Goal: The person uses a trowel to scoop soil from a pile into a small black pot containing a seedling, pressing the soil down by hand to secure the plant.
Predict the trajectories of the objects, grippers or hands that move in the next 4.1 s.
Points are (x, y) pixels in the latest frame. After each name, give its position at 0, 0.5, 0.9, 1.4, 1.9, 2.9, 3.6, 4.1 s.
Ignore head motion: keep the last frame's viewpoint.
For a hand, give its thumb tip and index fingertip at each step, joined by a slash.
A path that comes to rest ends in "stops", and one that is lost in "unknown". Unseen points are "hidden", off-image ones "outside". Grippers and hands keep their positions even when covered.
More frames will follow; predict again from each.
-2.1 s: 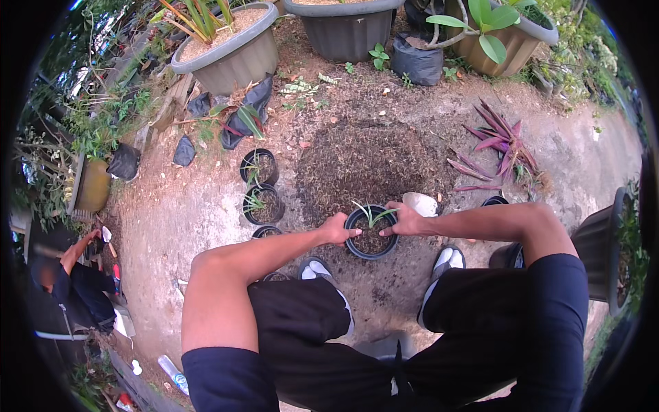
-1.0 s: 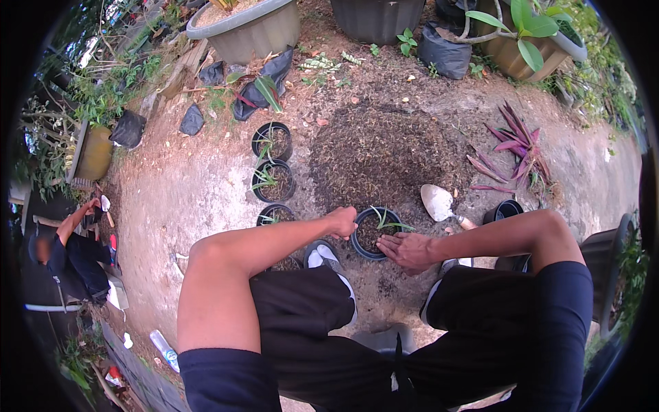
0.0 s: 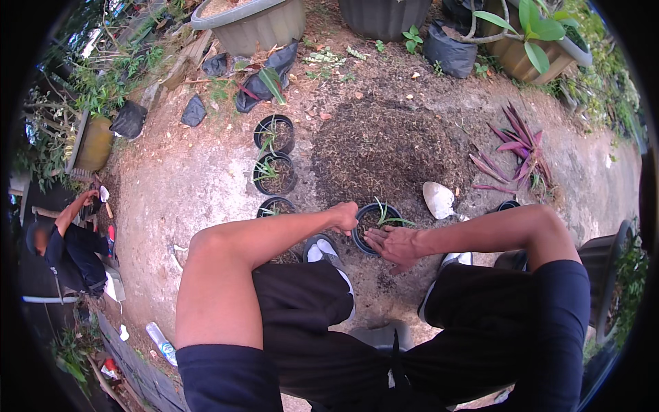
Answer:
right hand: (393, 272)/(370, 235) (396, 270)/(371, 237) (392, 272)/(366, 236) (400, 272)/(371, 238) (401, 273)/(377, 236) (409, 260)/(382, 224) (408, 263)/(383, 226) (381, 243)/(369, 221)

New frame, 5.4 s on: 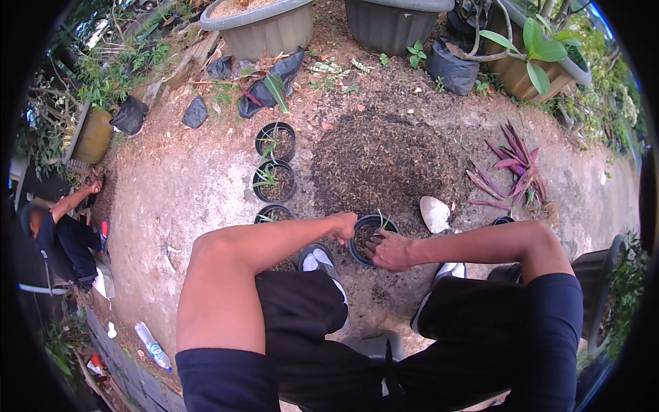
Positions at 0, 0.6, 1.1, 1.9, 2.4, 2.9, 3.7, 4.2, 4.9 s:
right hand: (387, 263)/(369, 245) (381, 253)/(365, 235) (388, 252)/(372, 230) (384, 259)/(360, 243) (386, 263)/(363, 253) (384, 263)/(363, 251) (400, 268)/(382, 253) (401, 257)/(384, 239) (404, 268)/(390, 252)

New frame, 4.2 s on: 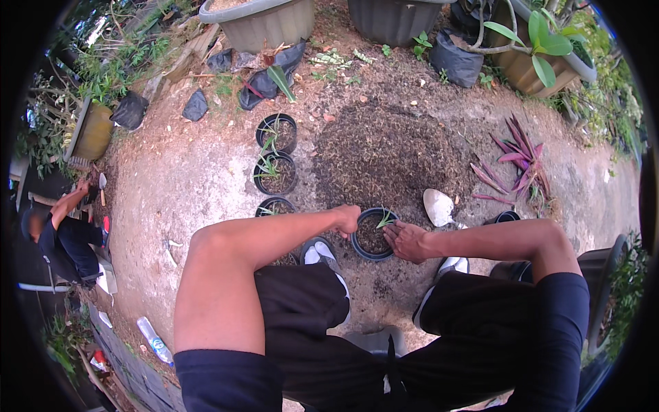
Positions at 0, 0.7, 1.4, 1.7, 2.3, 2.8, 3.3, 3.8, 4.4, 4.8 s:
left hand: (355, 228)/(350, 234) (356, 228)/(351, 233) (356, 228)/(349, 233) (358, 228)/(352, 232) (354, 230)/(350, 233) (354, 230)/(352, 233) (352, 231)/(352, 233) (352, 230)/(351, 233) (357, 226)/(349, 230) (355, 230)/(345, 220)
right hand: (404, 250)/(386, 232) (407, 262)/(392, 245) (402, 264)/(391, 255) (403, 268)/(393, 255) (397, 272)/(384, 258) (396, 263)/(374, 237) (394, 264)/(372, 240) (392, 265)/(373, 240) (403, 270)/(378, 255) (461, 233)/(457, 213)

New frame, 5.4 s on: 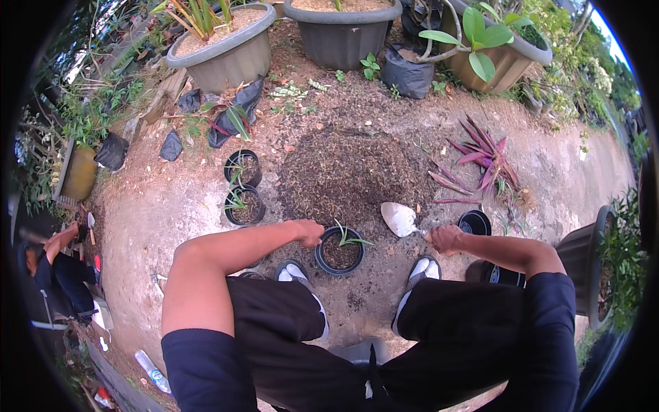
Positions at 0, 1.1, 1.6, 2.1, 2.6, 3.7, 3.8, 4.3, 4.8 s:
metal trowel with wooden handle: (406, 224) (387, 253) (373, 236) (395, 239) (389, 219) (379, 249) (379, 252) (420, 252) (414, 236)
left hand: (320, 245)/(316, 238) (307, 244)/(313, 240) (309, 245)/(314, 242) (309, 245)/(315, 240) (307, 242)/(309, 239) (315, 245)/(309, 241) (312, 245)/(309, 241) (303, 245)/(311, 240) (302, 247)/(309, 242)
right hand: (435, 247)/(436, 234) (410, 271)/(413, 259) (393, 259)/(397, 249) (414, 253)/(416, 249) (423, 222)/(430, 211) (409, 254)/(417, 242) (414, 260)/(421, 245) (436, 272)/(446, 272) (428, 255)/(439, 253)

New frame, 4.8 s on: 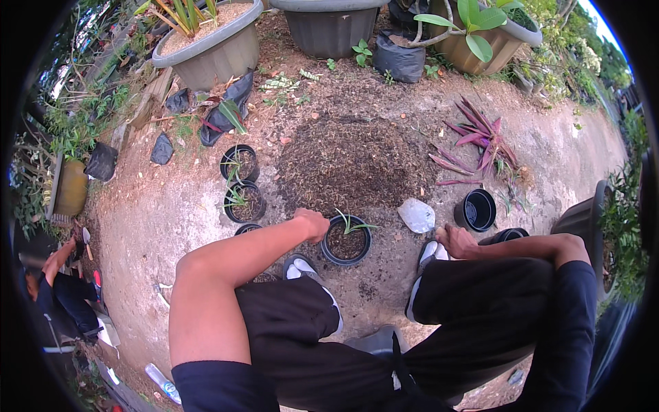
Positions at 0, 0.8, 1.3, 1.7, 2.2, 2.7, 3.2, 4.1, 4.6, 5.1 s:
metal trowel with wooden handle: (422, 219) (414, 218) (416, 217) (420, 222) (399, 223) (379, 229) (385, 230) (418, 223) (398, 215) (404, 204)
left hand: (311, 239)/(317, 233) (312, 236)/(319, 231) (316, 235)/(318, 231) (315, 234)/(317, 229) (325, 232)/(315, 229) (323, 232)/(318, 228) (325, 233)/(315, 230) (310, 236)/(315, 232) (317, 235)/(313, 232) (319, 235)/(315, 231)
right hand: (439, 238)/(449, 235) (426, 229)/(436, 236) (428, 229)/(438, 229) (442, 233)/(450, 228) (431, 224)/(433, 210) (401, 223)/(404, 214) (417, 234)/(423, 222) (438, 235)/(449, 232) (410, 229)/(423, 234) (418, 214)/(430, 212)

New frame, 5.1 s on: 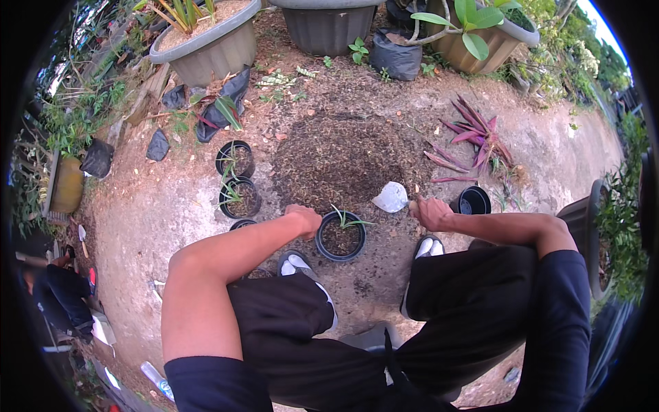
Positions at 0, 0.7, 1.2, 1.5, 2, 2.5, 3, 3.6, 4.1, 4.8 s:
metal trowel with wooden handle: (396, 200) (405, 213) (400, 215) (390, 221) (383, 218) (371, 222) (365, 234) (363, 239) (387, 230) (424, 225)
right hand: (411, 209)/(423, 208) (424, 223)/(433, 218) (431, 216)/(431, 202) (418, 215)/(419, 201) (403, 209)/(416, 203) (393, 219)/(405, 209) (384, 225)/(377, 218) (385, 229)/(377, 222) (429, 227)/(433, 216) (447, 239)/(452, 233)

